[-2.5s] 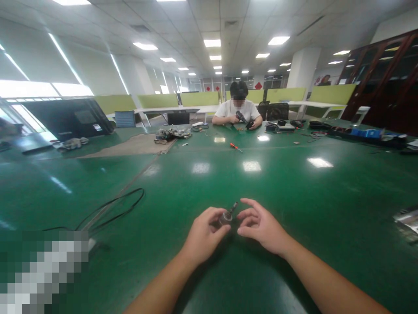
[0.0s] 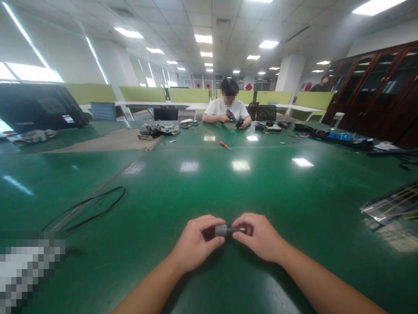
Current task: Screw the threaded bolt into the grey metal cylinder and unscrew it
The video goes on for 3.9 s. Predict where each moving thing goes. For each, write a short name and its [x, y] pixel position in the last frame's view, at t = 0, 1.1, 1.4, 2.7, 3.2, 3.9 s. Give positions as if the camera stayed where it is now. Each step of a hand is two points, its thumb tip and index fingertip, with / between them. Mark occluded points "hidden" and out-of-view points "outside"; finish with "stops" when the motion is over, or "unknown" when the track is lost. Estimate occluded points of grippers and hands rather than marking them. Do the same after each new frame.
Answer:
right hand: [235, 236]/[233, 232] [237, 234]/[234, 230] [238, 233]/[234, 229] [240, 231]/[237, 227] stops

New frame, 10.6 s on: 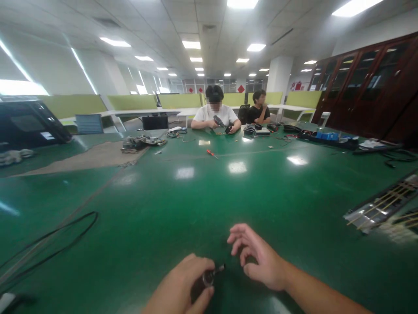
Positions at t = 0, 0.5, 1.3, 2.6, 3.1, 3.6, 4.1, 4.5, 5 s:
dark threaded bolt: hidden [223, 269] [231, 274] [231, 275] [231, 275] [230, 273] [228, 271] stops
right hand: [246, 275]/[232, 237] [227, 305]/[220, 264] [228, 288]/[223, 279] [229, 287]/[229, 280] [231, 285]/[230, 279] [232, 284]/[231, 278] [232, 280]/[231, 276] [232, 279]/[231, 276] [233, 277]/[232, 273]

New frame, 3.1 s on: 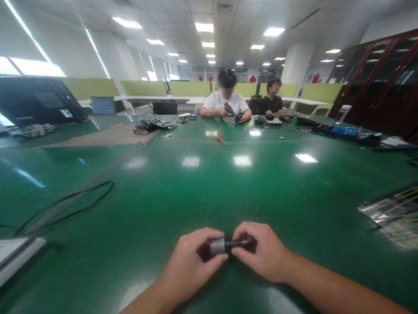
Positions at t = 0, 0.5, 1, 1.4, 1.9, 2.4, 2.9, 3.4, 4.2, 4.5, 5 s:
grey metal cylinder: [217, 247] [217, 246] [215, 244] [214, 243] [214, 241] [214, 240] [213, 240] stops
dark threaded bolt: [237, 243] [237, 242] [235, 240] [235, 239] [235, 238] [234, 237] stops
left hand: [222, 255]/[224, 242] [220, 254]/[223, 241] [218, 252]/[221, 238] [217, 251]/[220, 238] [217, 249]/[220, 236] [217, 249]/[219, 236] stops
right hand: [237, 252]/[237, 247] [238, 251]/[237, 246] [238, 248]/[238, 245] [238, 247]/[237, 244] [239, 246]/[238, 242] [240, 245]/[239, 242] [240, 245]/[240, 241] stops

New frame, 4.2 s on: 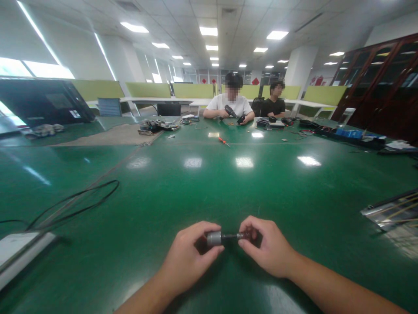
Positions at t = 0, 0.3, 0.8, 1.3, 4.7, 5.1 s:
right hand: [244, 243]/[242, 240] [244, 242]/[243, 239] [244, 242]/[243, 238] [244, 241]/[243, 237] [241, 248]/[230, 235] [241, 251]/[234, 229]

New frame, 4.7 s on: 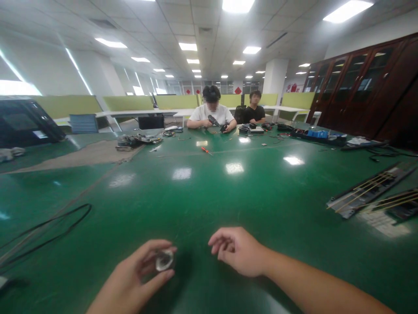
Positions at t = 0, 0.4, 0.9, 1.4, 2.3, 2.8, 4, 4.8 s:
grey metal cylinder: hidden [197, 249] [203, 258] stops
dark threaded bolt: hidden [216, 242] [221, 253] stops
right hand: [221, 259]/[209, 248] [221, 262]/[212, 241] [218, 265]/[213, 256] stops

